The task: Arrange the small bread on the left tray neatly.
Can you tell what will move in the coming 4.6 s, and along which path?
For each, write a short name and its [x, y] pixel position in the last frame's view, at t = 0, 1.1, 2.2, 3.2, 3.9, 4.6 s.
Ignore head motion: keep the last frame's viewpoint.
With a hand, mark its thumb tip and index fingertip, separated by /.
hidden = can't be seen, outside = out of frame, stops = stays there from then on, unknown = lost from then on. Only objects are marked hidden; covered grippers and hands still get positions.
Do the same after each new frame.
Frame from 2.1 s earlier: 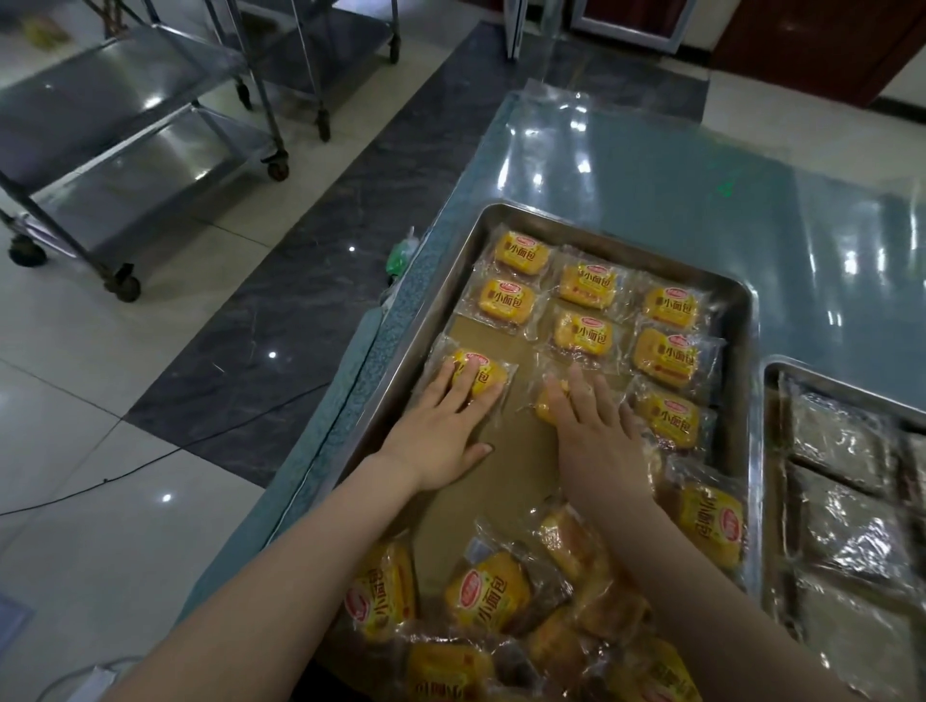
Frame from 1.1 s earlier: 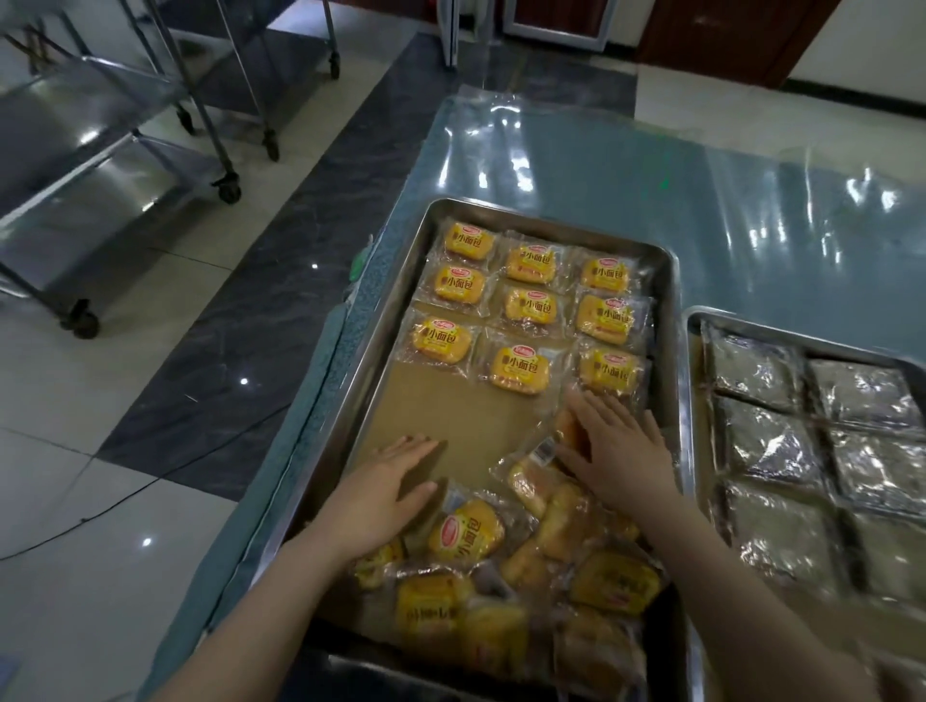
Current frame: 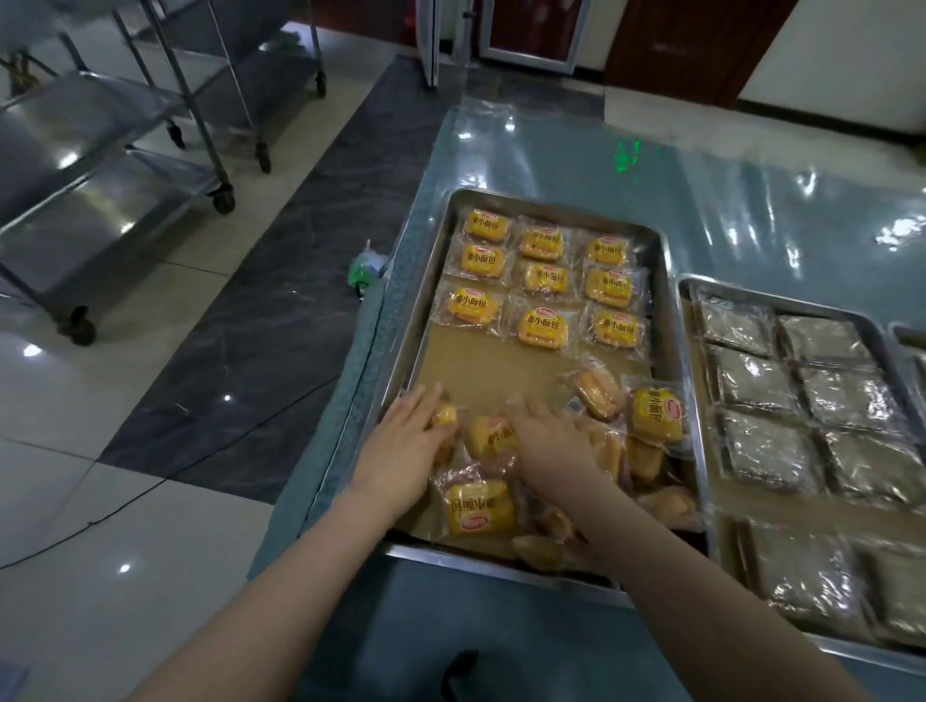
yellow wrapped small bread: [440, 430] [464, 374] [465, 348] stops
yellow wrapped small bread: [492, 436] [532, 364] stops
yellow wrapped small bread: [479, 507] [479, 507] [479, 507] [454, 414] [455, 401] [459, 395]
yellow wrapped small bread: hidden hidden hidden [566, 426] [573, 440] [469, 445]
left hand: [422, 444]/[462, 403] [454, 394]/[458, 335] [473, 405]/[465, 354] [443, 463]/[456, 415] [479, 459]/[497, 407] [467, 453]/[462, 442]
right hand: [509, 445]/[503, 404] [460, 388]/[463, 335] [515, 393]/[516, 380] [473, 443]/[464, 429] [555, 469]/[560, 411] [489, 420]/[478, 422]

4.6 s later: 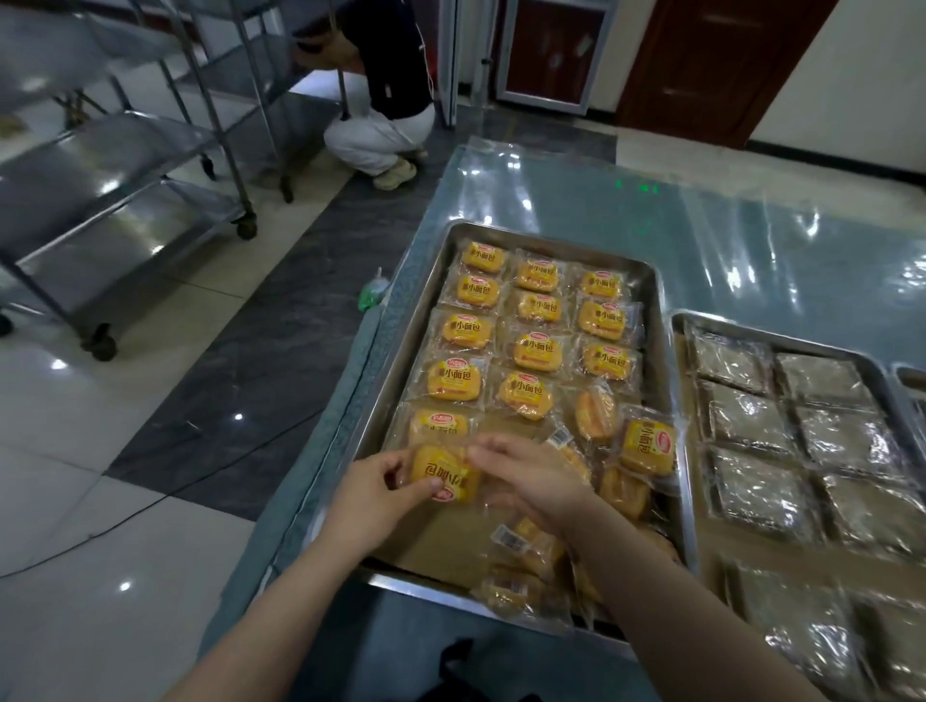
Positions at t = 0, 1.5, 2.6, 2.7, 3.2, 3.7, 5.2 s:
yellow wrapped small bread: [444, 473] [427, 477] hidden hidden hidden hidden [421, 482]
yellow wrapped small bread: [514, 593] [514, 593] [467, 485] [456, 491] [431, 492] [420, 496] [395, 534]
yellow wrapped small bread: [531, 546] [531, 546] [531, 546] [531, 546] [531, 546] [531, 546] [510, 563]
left hand: [442, 482]/[437, 470] [391, 505]/[444, 443] [432, 487]/[435, 485] [426, 493]/[422, 489] [377, 477]/[396, 469] [364, 466]/[387, 461] [353, 499]/[371, 504]
right hand: [463, 449]/[456, 451] [495, 491]/[489, 475] [498, 456]/[475, 456] [496, 455]/[471, 458] [461, 471]/[473, 479] [465, 473]/[465, 475] [484, 605]/[471, 531]

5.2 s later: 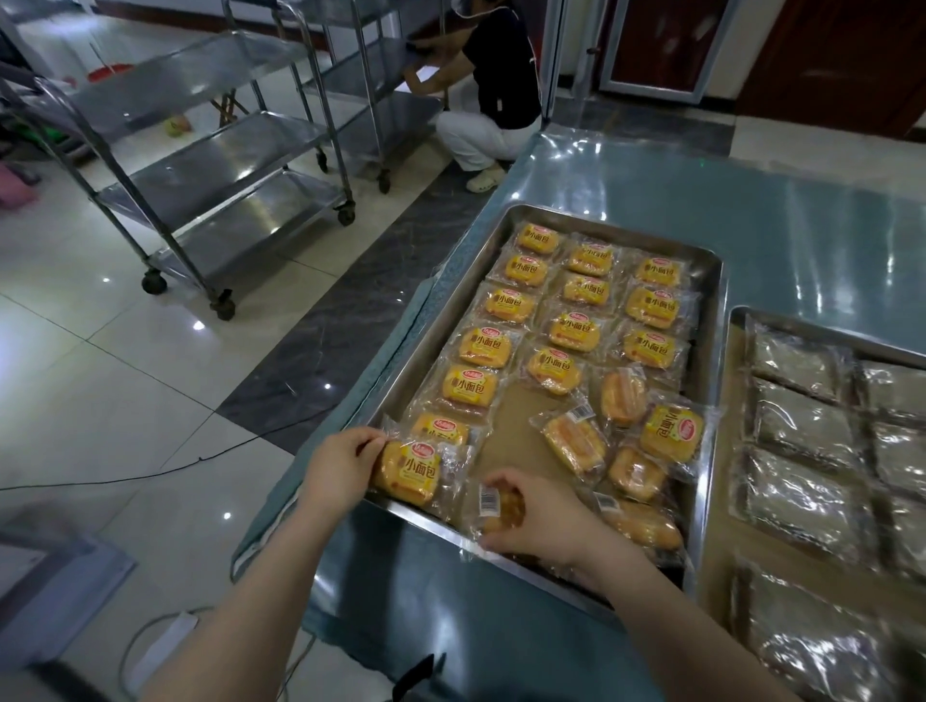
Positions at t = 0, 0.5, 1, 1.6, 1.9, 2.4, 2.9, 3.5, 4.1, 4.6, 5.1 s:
yellow wrapped small bread: [440, 431] [446, 432] [458, 419] stops
yellow wrapped small bread: [409, 470] [442, 485] [452, 462] hidden hidden hidden hidden [428, 485] stops
yellow wrapped small bread: [501, 508] [542, 461] [558, 442] [531, 456] [520, 461] [509, 495] [498, 503] [506, 508] stops
yellow wrapped small bread: [574, 441] [574, 441] [574, 441] [574, 441] [574, 441] [574, 441] [574, 441] [569, 432] [551, 428] [543, 436] [533, 450]
left hand: [379, 435]/[393, 442] [453, 447]/[431, 402] [470, 467]/[453, 397] [467, 488]/[438, 407] [466, 488]/[442, 407] [455, 480]/[460, 428] [464, 463]/[482, 407] [493, 453]/[508, 398] [488, 448]/[493, 387] stops
right hand: [475, 543]/[477, 481] [520, 473]/[535, 430] [572, 414]/[555, 413] [534, 444]/[541, 422] [533, 465]/[561, 398] [502, 505]/[507, 456] [478, 511]/[498, 449] [540, 449]/[559, 409] [554, 398]/[558, 379] [537, 418]/[564, 403] [536, 460]/[549, 430]

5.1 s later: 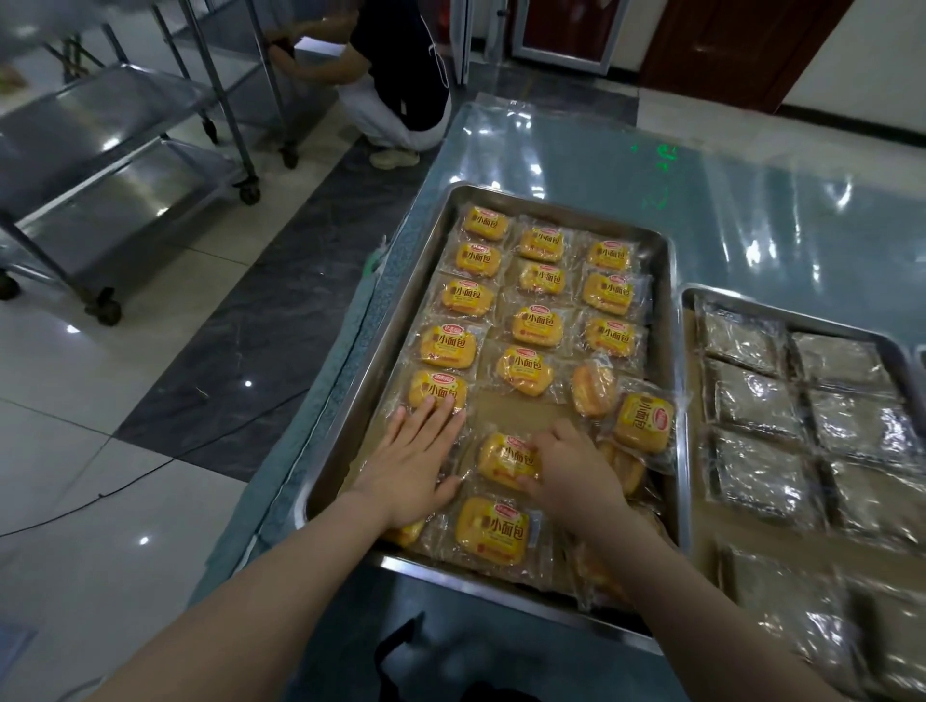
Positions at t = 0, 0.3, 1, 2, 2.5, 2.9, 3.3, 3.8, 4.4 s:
yellow wrapped small bread: [509, 460] [508, 465] [524, 473] stops
yellow wrapped small bread: [644, 421] [644, 421] [542, 391] [521, 414] [529, 419] stops
yellow wrapped small bread: [593, 388] [593, 388] [593, 388] [593, 388] [602, 380] [605, 385] [612, 382] [598, 411] [603, 388]
left hand: [460, 472]/[462, 403] [461, 460]/[484, 404] [478, 435]/[472, 372] [473, 461]/[465, 384] [473, 462]/[466, 384] [471, 463]/[465, 384] [473, 461]/[466, 383] [507, 441]/[513, 378] [556, 404]/[550, 348]
right hand: [515, 472]/[523, 436] [530, 458]/[540, 437] [552, 414]/[538, 385] [520, 426]/[514, 386] [607, 394]/[609, 355] [623, 382]/[646, 337] [594, 387]/[627, 345] [623, 429]/[584, 384] [565, 423]/[597, 365]

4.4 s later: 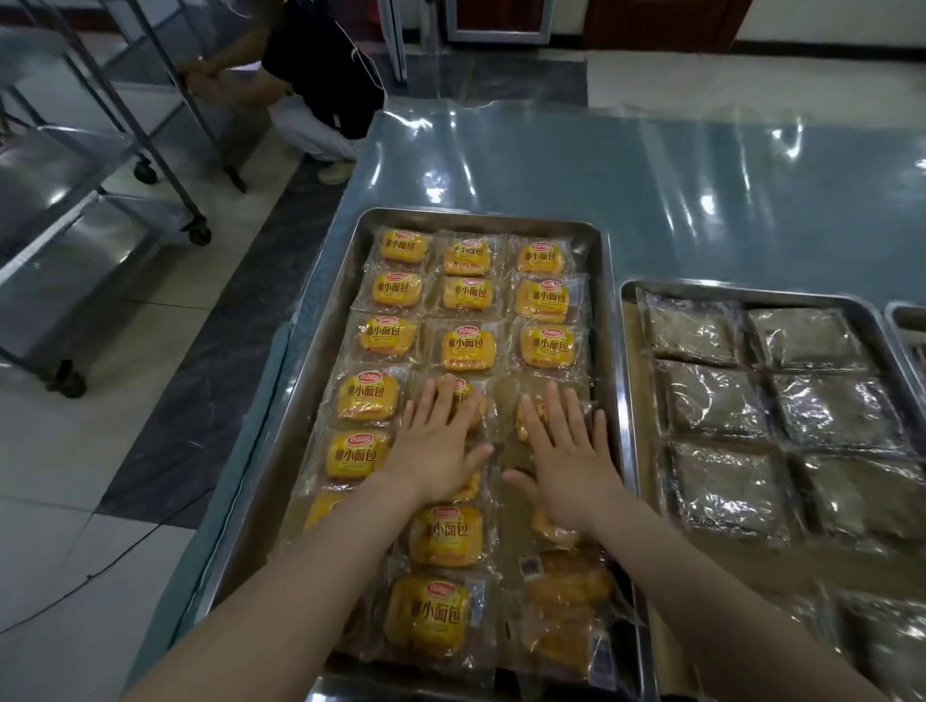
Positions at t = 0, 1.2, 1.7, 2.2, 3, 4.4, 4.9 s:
yellow wrapped small bread: [556, 525] [555, 521] [537, 491] [496, 512] [541, 488] stops
yellow wrapped small bread: [569, 582] [569, 582] [569, 582] [569, 582] [569, 582] [566, 555] [547, 538]
left hand: [491, 443]/[477, 381] [482, 558]/[482, 492] [481, 574]/[479, 503] stops
right hand: [503, 463]/[530, 390] [592, 531]/[544, 488] [550, 455]/[546, 453] [515, 467]/[528, 460] [566, 452]/[547, 423] [564, 534]/[552, 487] [589, 499]/[613, 488]

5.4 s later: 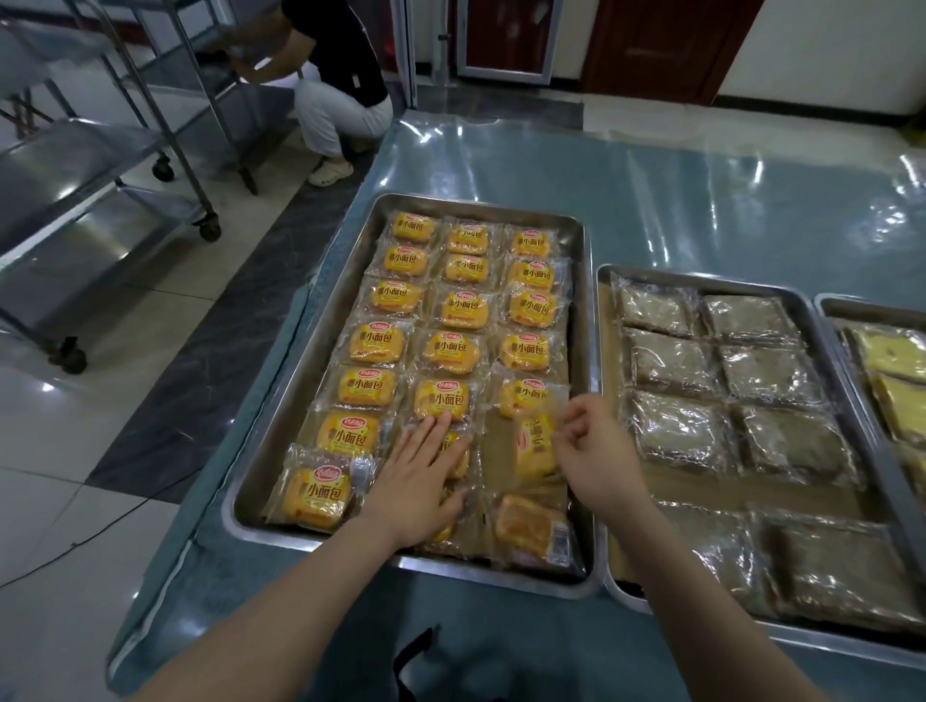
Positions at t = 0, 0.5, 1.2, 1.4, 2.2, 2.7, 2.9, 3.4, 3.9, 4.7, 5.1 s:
yellow wrapped small bread: [525, 397] [510, 409] [523, 397] stops
yellow wrapped small bread: [535, 444] [507, 438] [522, 454] [515, 450] stops
yellow wrapped small bread: [530, 528] [530, 528] [530, 528] [530, 528] [517, 511] [529, 512] [527, 515] [504, 522] [531, 539] stops
left hand: [467, 483]/[470, 424] [466, 484]/[471, 423] [465, 488]/[472, 427] [463, 490]/[470, 427] [497, 524]/[520, 464] [496, 473]/[484, 512] [499, 475]/[494, 506] [478, 510]/[475, 506] [467, 493]/[453, 424] [470, 427]/[462, 379] [482, 375]/[464, 325]
right hand: [554, 435]/[559, 422] [530, 465]/[495, 410] [516, 475]/[526, 443] [499, 474]/[507, 440] [548, 509]/[521, 478] [566, 477]/[553, 492] [544, 491]/[556, 469] [484, 524]/[475, 467] [478, 457]/[482, 402] [496, 407]/[496, 373] [508, 355]/[500, 320]

